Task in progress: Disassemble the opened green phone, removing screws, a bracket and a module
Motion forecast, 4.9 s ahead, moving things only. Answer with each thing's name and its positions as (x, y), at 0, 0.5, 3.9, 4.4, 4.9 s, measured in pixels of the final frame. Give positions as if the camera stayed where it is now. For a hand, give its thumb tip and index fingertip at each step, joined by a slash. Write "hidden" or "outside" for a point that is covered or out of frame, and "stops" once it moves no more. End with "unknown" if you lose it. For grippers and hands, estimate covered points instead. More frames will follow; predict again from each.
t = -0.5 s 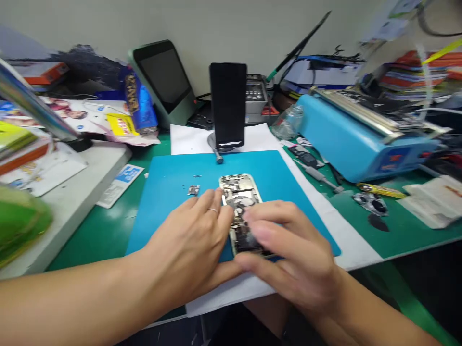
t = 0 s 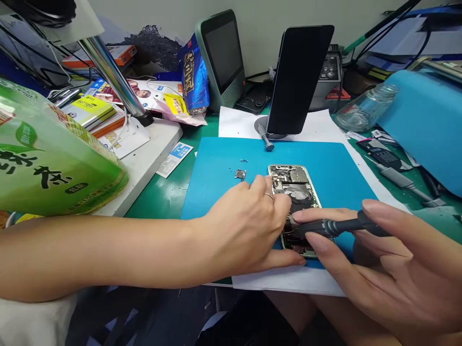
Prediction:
gray precision screwdriver: hidden (389, 199) hidden (418, 181) (349, 158)
left hand: (305, 253)/(270, 212) (317, 262)/(278, 209) (296, 279)/(275, 285) (330, 286)/(333, 258) (326, 285)/(322, 250)

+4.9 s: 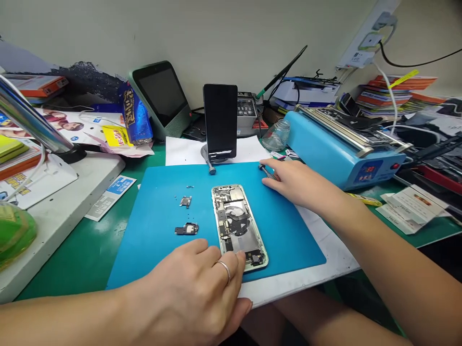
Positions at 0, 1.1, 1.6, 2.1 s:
gray precision screwdriver: (269, 172) (259, 169) stops
gray precision screwdriver: hidden hidden (313, 192) (319, 226)
left hand: (250, 291)/(250, 258) (253, 303)/(236, 289) (254, 308)/(240, 297) (242, 286)/(218, 309)
right hand: (261, 179)/(268, 170) (287, 172)/(287, 161) (306, 176)/(306, 171) (302, 224)/(287, 214)

